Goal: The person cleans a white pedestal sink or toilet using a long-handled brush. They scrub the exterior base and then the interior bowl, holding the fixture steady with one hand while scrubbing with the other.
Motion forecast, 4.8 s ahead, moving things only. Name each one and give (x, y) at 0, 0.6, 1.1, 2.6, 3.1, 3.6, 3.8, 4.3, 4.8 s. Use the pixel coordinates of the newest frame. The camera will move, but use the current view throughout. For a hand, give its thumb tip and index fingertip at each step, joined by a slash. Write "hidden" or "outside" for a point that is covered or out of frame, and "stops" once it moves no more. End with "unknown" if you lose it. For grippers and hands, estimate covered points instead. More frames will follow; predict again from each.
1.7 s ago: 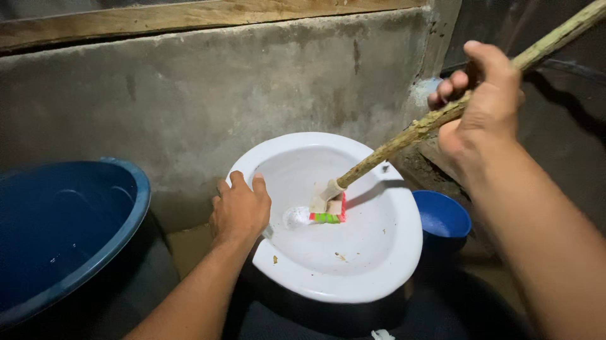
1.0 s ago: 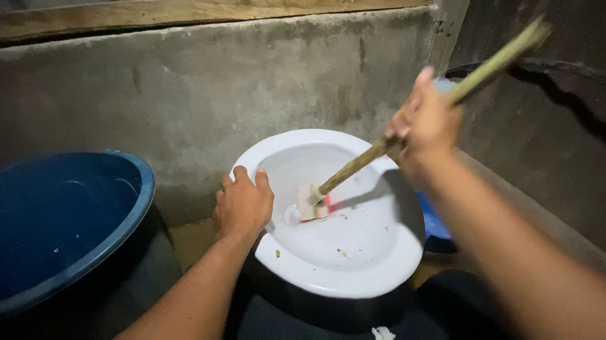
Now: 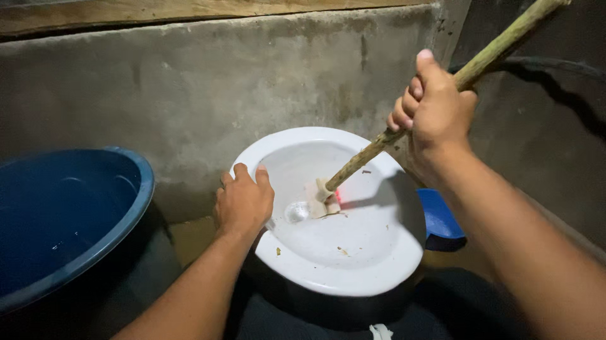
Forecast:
long wooden-handled brush with red and green bristles: (402, 129) (407, 130) (401, 127) (370, 119) (363, 118) (353, 119) (369, 116) (379, 104) (386, 113)
right hand: (423, 54)/(422, 95) (426, 56)/(423, 97) (415, 56)/(414, 94) (385, 39)/(381, 87) (378, 38)/(378, 82) (355, 54)/(356, 98) (384, 28)/(380, 74) (396, 8)/(394, 57) (409, 30)/(404, 73)

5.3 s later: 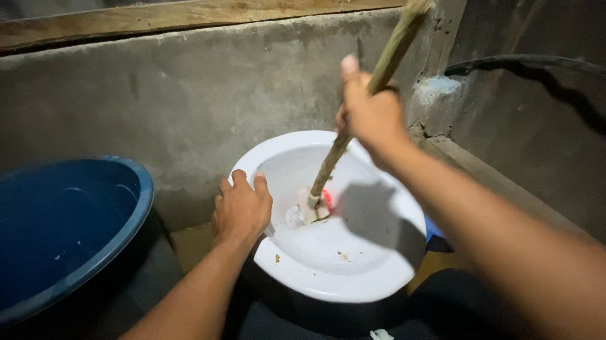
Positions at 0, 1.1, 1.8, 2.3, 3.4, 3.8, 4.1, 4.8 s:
long wooden-handled brush with red and green bristles: (352, 123) (344, 131) (350, 132) (356, 132) (394, 101) (360, 135) (394, 103) (298, 151)
left hand: (260, 177)/(239, 175) (259, 176)/(239, 174) (260, 176)/(241, 176) (260, 176)/(240, 174) (260, 177)/(239, 175) (262, 176)/(241, 174) (262, 174)/(240, 172) (311, 199)/(291, 163)
right hand: (350, 62)/(351, 99) (338, 69)/(339, 112) (342, 74)/(344, 116) (352, 75)/(350, 115) (415, 2)/(412, 57) (353, 86)/(348, 125) (409, 12)/(403, 66) (307, 161)/(302, 149)

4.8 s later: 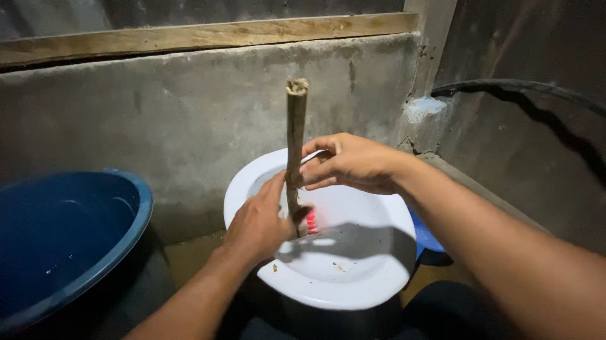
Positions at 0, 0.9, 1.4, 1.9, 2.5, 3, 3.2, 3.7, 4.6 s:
long wooden-handled brush with red and green bristles: (294, 165) (230, 144) (234, 152) (233, 155) (222, 139) (206, 167) (174, 155) (222, 161) (190, 155)
left hand: (306, 212)/(287, 177) (227, 112)/(235, 131) (255, 134)/(258, 156) (256, 132)/(261, 168) (245, 112)/(247, 144) (227, 151)/(234, 163) (174, 119)/(184, 139) (256, 160)/(255, 166) (221, 163)/(192, 160)
right hand: (303, 175)/(298, 163) (369, 186)/(383, 171) (371, 187)/(384, 171) (372, 189)/(384, 173) (371, 189)/(383, 172) (371, 188)/(384, 170) (371, 187)/(384, 169) (372, 188)/(385, 171) (381, 185)/(386, 176)

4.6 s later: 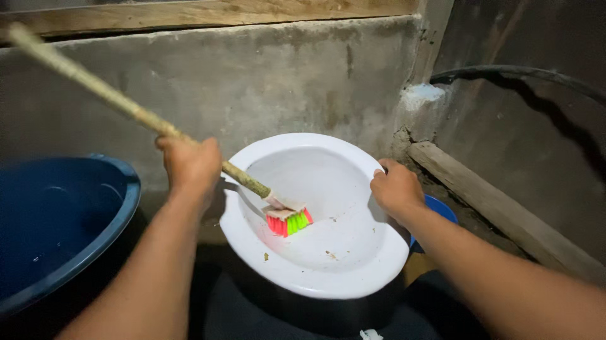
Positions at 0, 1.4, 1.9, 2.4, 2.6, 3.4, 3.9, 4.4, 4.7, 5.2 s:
long wooden-handled brush with red and green bristles: (180, 140) (156, 143) (187, 140) (234, 113) (231, 126) (226, 132) (217, 116) (202, 108) (204, 99) (205, 100)
left hand: (213, 148)/(183, 145) (184, 143)/(190, 151) (222, 150)/(207, 149) (263, 127)/(250, 130) (259, 136)/(254, 144) (252, 137)/(242, 142) (251, 144)/(242, 144) (227, 119)/(198, 107) (220, 111)/(202, 102) (226, 112)/(207, 104)

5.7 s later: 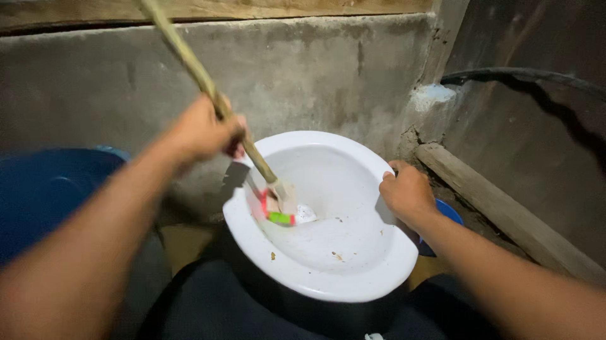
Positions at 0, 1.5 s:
left hand: (240, 119)/(228, 113) (232, 108)/(213, 109)

